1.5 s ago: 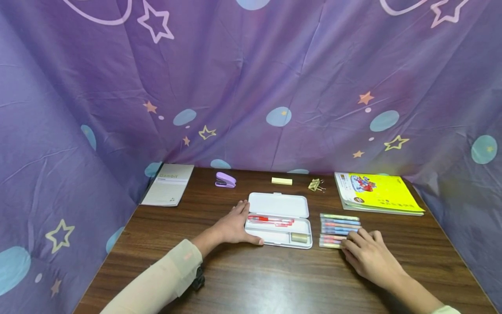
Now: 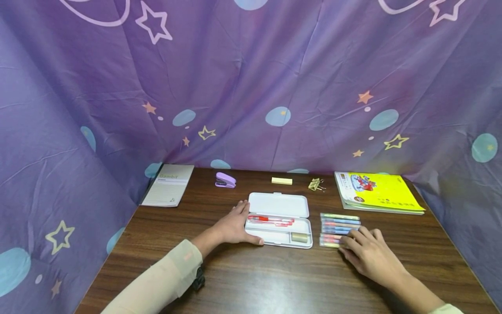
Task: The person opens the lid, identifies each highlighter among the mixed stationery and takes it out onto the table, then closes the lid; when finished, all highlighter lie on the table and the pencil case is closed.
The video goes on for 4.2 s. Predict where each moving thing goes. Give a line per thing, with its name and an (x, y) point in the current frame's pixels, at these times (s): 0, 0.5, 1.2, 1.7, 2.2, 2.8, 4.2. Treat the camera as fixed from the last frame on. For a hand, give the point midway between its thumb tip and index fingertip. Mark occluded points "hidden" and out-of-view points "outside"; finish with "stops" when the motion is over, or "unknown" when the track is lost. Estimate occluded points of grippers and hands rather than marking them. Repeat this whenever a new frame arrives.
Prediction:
right hand: (345, 243) (328, 221) (307, 199) (305, 198) (304, 194) (291, 209) (279, 225)

